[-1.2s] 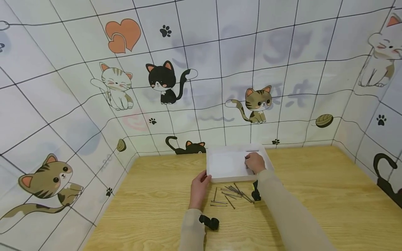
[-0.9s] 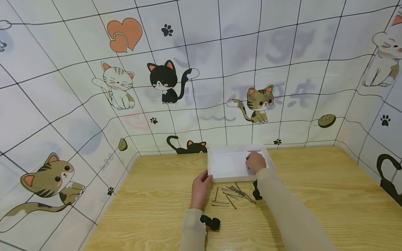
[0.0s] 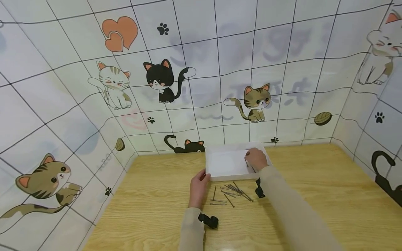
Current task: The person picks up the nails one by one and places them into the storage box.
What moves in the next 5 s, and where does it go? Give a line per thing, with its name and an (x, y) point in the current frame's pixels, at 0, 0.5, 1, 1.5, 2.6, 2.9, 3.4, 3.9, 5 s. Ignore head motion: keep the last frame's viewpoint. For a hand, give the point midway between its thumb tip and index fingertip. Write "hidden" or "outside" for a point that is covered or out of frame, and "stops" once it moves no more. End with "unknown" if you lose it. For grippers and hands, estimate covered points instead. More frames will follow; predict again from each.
thin metal nail: hidden hidden hidden hidden (241, 193) (241, 196) (242, 196) (244, 195) (252, 171)
right hand: (249, 157) (250, 157) (252, 170) (250, 184) (247, 196) (249, 197) (248, 197) (247, 194) (254, 176)

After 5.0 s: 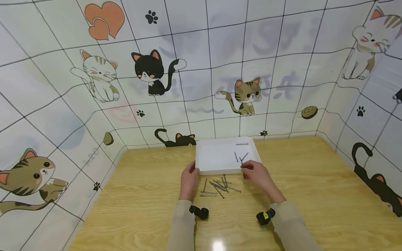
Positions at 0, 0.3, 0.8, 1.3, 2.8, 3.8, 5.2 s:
thin metal nail: (242, 164) (240, 161) (234, 158) (235, 162) (235, 163) hidden (235, 164)
right hand: (244, 169) (242, 161) (236, 156) (236, 160) (237, 158) (232, 160) (229, 171)

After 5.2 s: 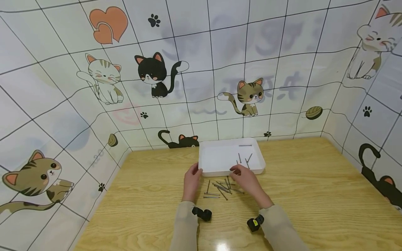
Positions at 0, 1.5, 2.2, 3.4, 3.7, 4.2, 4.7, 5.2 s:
thin metal nail: hidden (226, 186) (227, 186) (228, 183) (228, 181) (231, 172) (231, 157) (230, 151)
right hand: (232, 172) (235, 190) (235, 191) (233, 186) (231, 184) (233, 173) (233, 156) (232, 151)

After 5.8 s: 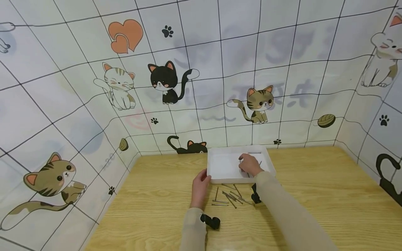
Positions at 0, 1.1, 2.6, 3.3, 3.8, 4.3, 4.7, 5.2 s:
right hand: (243, 163) (243, 162) (241, 166) (243, 176) (241, 180) (240, 187) (238, 194) (241, 198)

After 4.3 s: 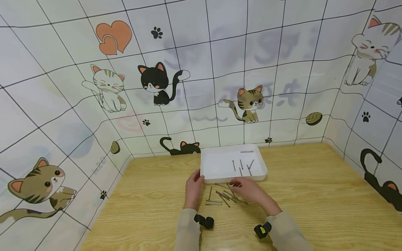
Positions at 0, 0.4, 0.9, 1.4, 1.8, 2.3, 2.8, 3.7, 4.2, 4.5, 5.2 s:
thin metal nail: hidden hidden (228, 195) (228, 195) (230, 196) (230, 197) (230, 196) (230, 175) (230, 162) (229, 160) (231, 158)
right hand: (232, 186) (231, 193) (234, 197) (236, 197) (239, 200) (240, 199) (237, 196) (234, 177) (232, 161) stops

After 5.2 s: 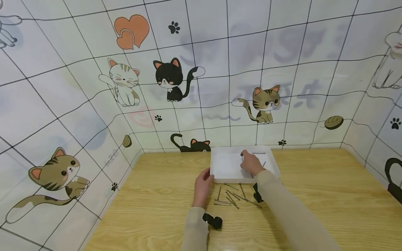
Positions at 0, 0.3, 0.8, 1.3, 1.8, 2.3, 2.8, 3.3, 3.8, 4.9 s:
thin metal nail: (242, 159) (243, 159) (242, 162) (246, 164) (251, 166) stops
right hand: (244, 160) (245, 160) (245, 162) (247, 161) (247, 155) (246, 161) (246, 175) (244, 183) (240, 191) (235, 202)

